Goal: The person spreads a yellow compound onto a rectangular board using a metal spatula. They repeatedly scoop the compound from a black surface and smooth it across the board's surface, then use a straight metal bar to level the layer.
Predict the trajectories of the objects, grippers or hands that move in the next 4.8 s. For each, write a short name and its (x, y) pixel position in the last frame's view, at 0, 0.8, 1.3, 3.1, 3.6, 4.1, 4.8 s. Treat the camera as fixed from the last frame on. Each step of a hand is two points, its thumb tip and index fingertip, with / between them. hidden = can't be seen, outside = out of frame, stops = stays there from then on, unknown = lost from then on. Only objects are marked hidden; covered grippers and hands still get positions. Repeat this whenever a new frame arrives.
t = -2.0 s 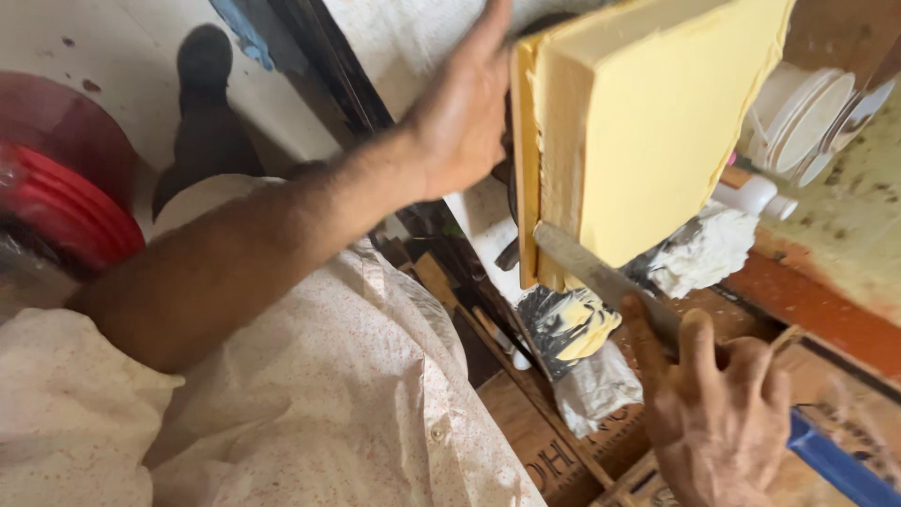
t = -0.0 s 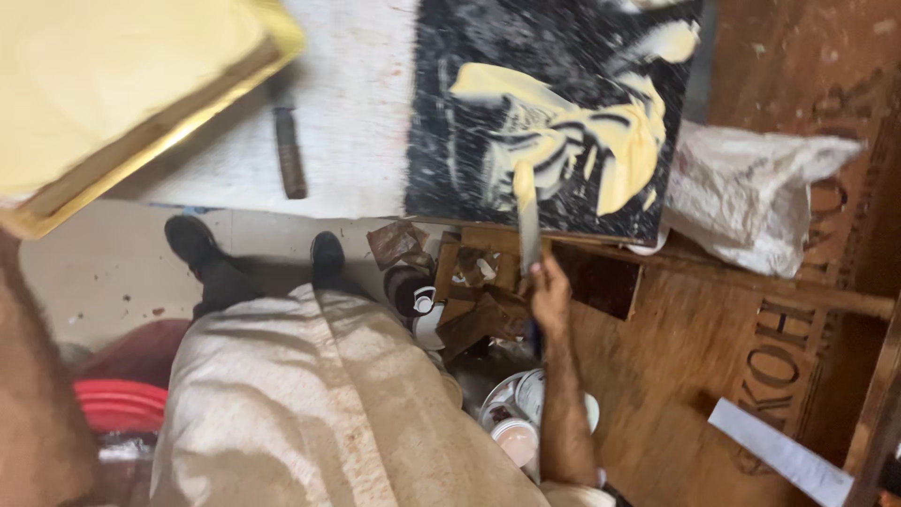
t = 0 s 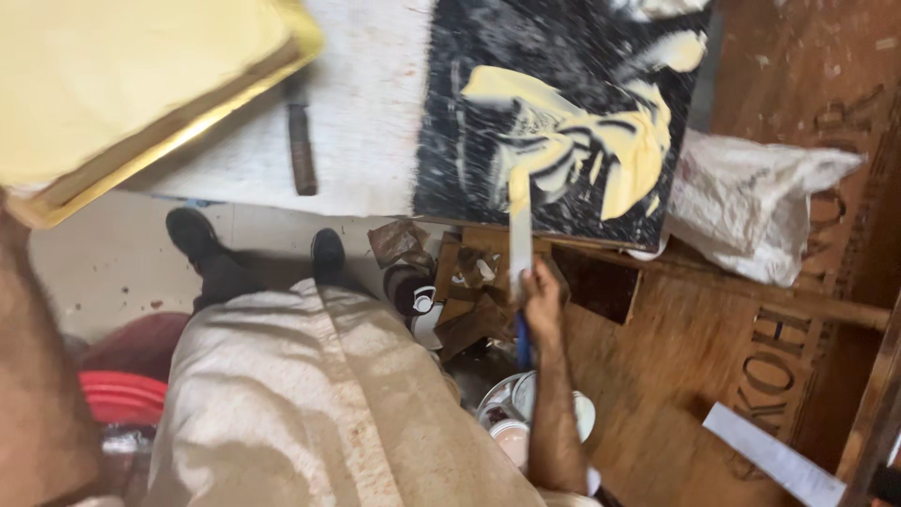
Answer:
yellow frosted square cake on gold board: (127, 77) (53, 68) (22, 69) hidden hidden (129, 40) (102, 2)
blue-handled metal spatula: (522, 261) (48, 79) outside (592, 245) (630, 248) (539, 219) (501, 203)
left hand: outside (20, 138)/outside (31, 118)/outside unknown
right hand: (524, 271)/(520, 259) (73, 111)/(7, 40) outside (558, 281)/(585, 260) (606, 286)/(620, 261) (533, 250)/(553, 229) (461, 240)/(494, 213)

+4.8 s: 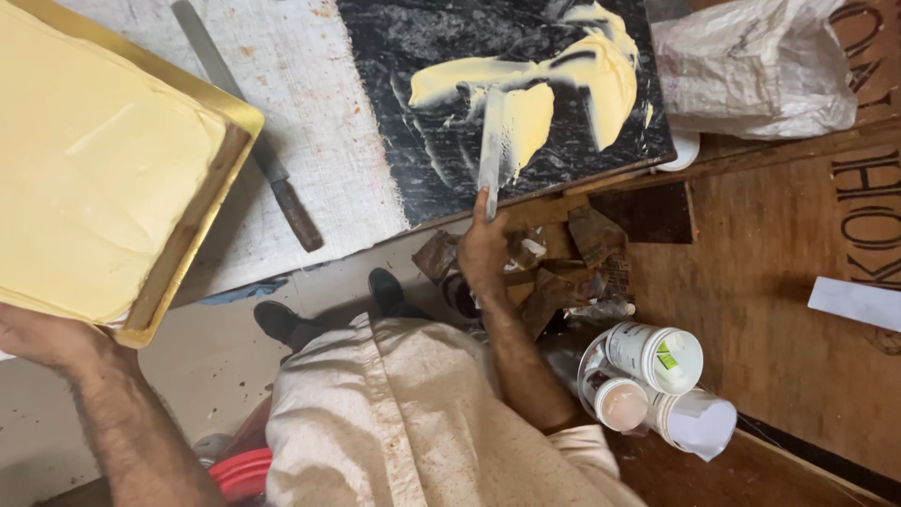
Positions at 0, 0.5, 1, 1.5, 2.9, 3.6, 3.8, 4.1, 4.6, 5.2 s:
yellow frosted square cake on gold board: (92, 169) (93, 181) (95, 196) (97, 215) (96, 220) (88, 214) (107, 216) (101, 238) (187, 150) (189, 149)
blue-handled metal spatula: (490, 176) (554, 190) (536, 245) (448, 192) (108, 238) (315, 267) (395, 250) (530, 188) (545, 166) (569, 150)
dark round cake turntable: hidden hidden hidden hidden (82, 238) hidden hidden hidden hidden (236, 168)
right hand: (470, 227)/(488, 188) (559, 230)/(560, 206) (551, 268)/(544, 247) (485, 222)/(457, 171) (109, 244)/(96, 239) (342, 273)/(299, 273) (441, 270)/(393, 249) (535, 215)/(539, 193) (554, 189)/(551, 170) (582, 174)/(584, 156)

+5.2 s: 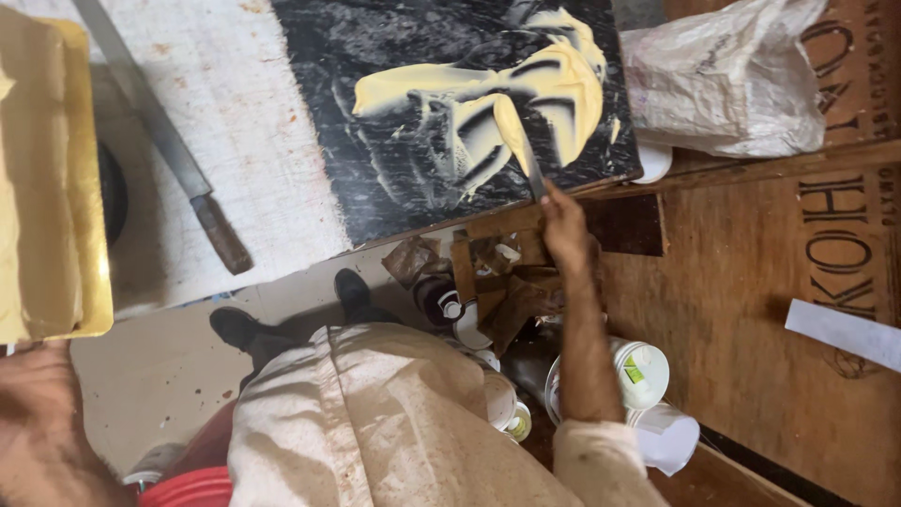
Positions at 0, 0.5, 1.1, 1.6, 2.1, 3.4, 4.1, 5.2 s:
yellow frosted square cake on gold board: (35, 176) (25, 218) (12, 269) outside outside outside (32, 235) (34, 242)
blue-handled metal spatula: (532, 169) (460, 183) (467, 261) (2, 262) outside (130, 245) (497, 197) (465, 240)
dark round cake turntable: (110, 197) hidden hidden hidden outside outside hidden hidden
right hand: (547, 197)/(549, 177) (471, 222)/(463, 206) (478, 282)/(472, 253) (7, 303)/outside outside (224, 369)/(175, 323) (500, 230)/(508, 209) (468, 252)/(466, 229)

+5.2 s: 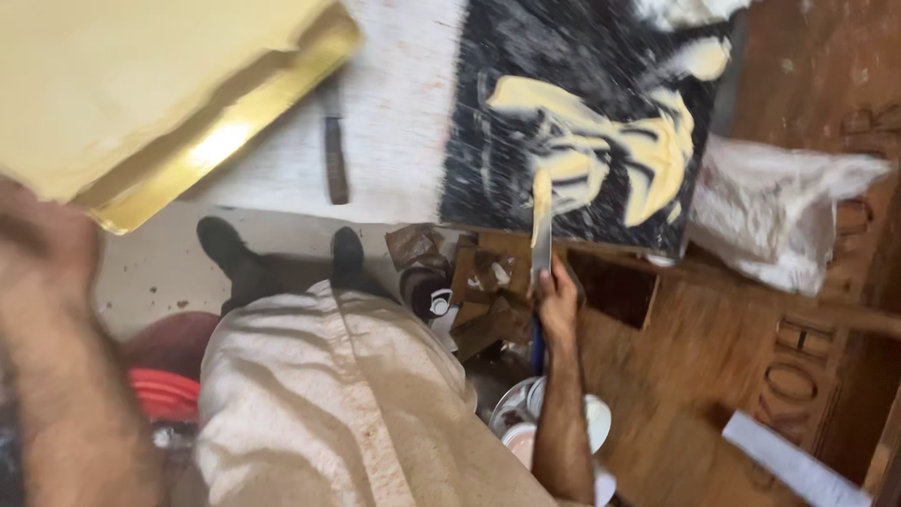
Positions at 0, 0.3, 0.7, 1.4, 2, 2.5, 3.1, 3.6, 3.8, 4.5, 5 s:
yellow frosted square cake on gold board: (148, 85) (9, 89) (72, 101) (105, 60) (133, 95) (76, 64) (102, 72) (146, 19) (167, 37) (134, 24) (110, 36)
blue-handled metal spatula: (541, 261) (550, 267) (290, 127) (169, 145) (152, 131) (250, 191) (558, 218) (503, 252) (581, 249) (587, 173) (483, 263)
dark round cake turntable: hidden hidden (42, 138) (38, 118) (33, 131) outside hidden hidden hidden hidden hidden
left hand: (19, 180)/(46, 132) outside/(2, 158) (35, 227)/(114, 168) (25, 190)/(127, 141) outside/(112, 127) outside/(28, 76) (214, 201)/(202, 179) (246, 213)/(204, 147) (245, 216)/(202, 149) (241, 215)/(195, 157) (235, 217)/(197, 158)
right hand: (540, 273)/(544, 250) (560, 286)/(558, 250) (273, 179)/(209, 107) (116, 180)/(112, 169) (93, 166)/(39, 140) (240, 228)/(216, 206) (561, 273)/(582, 246) (496, 316)/(505, 282) (556, 281)/(575, 268) (570, 212)/(587, 200) (497, 294)/(505, 269)

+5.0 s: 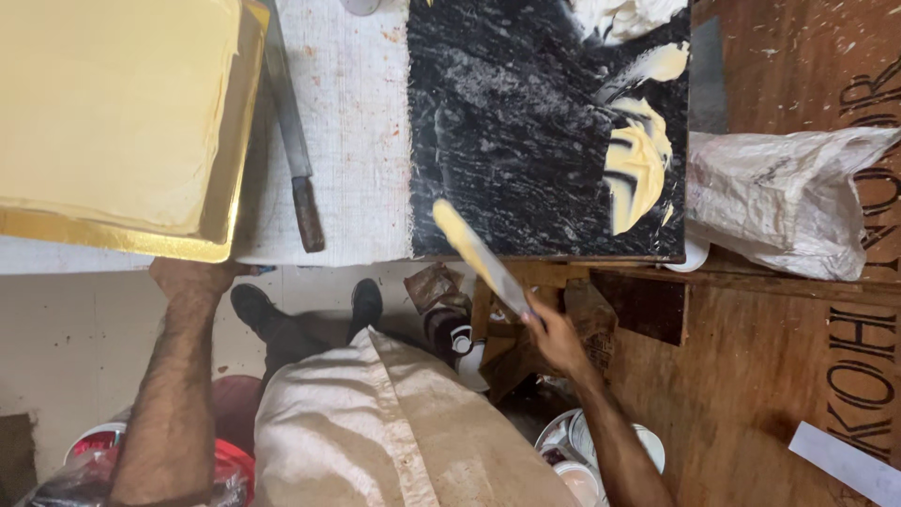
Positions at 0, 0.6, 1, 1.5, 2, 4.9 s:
yellow frosted square cake on gold board: (120, 120) (63, 166) outside stops
blue-handled metal spatula: (500, 279) (580, 215) stops
brown frayed rag: hidden hidden hidden outside (246, 359) hidden
left hand: (257, 267)/(218, 218) (250, 295)/(216, 258) outside outside (124, 374)/(125, 334) unknown
right hand: (521, 310)/(526, 283) (546, 273)/(570, 248) (455, 286)/(461, 274) (316, 384)/(328, 363) (234, 355)/(247, 339) outside

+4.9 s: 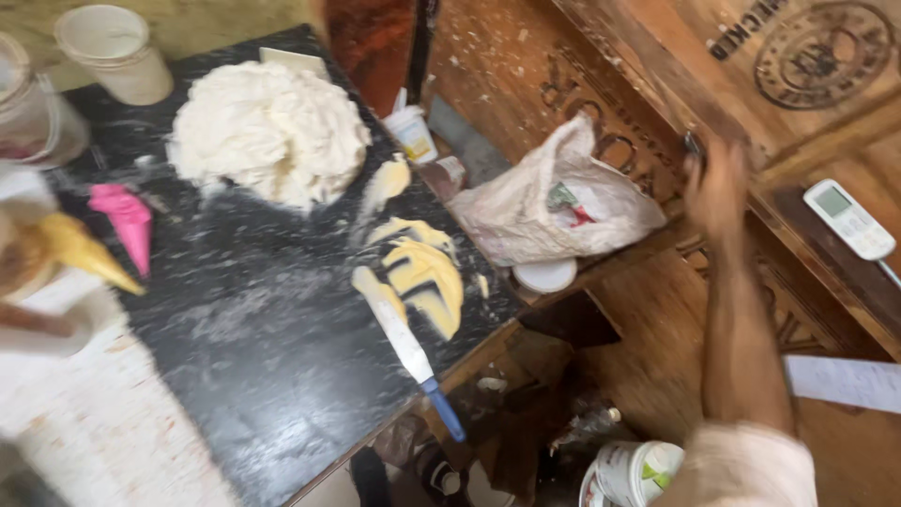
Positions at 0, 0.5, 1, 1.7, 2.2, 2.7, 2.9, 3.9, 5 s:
long straight metal blade with black handle: (694, 148) (333, 480) outside outside outside outside outside outside outside
right hand: (689, 159)/(694, 138) outside outside outside outside outside outside outside outside

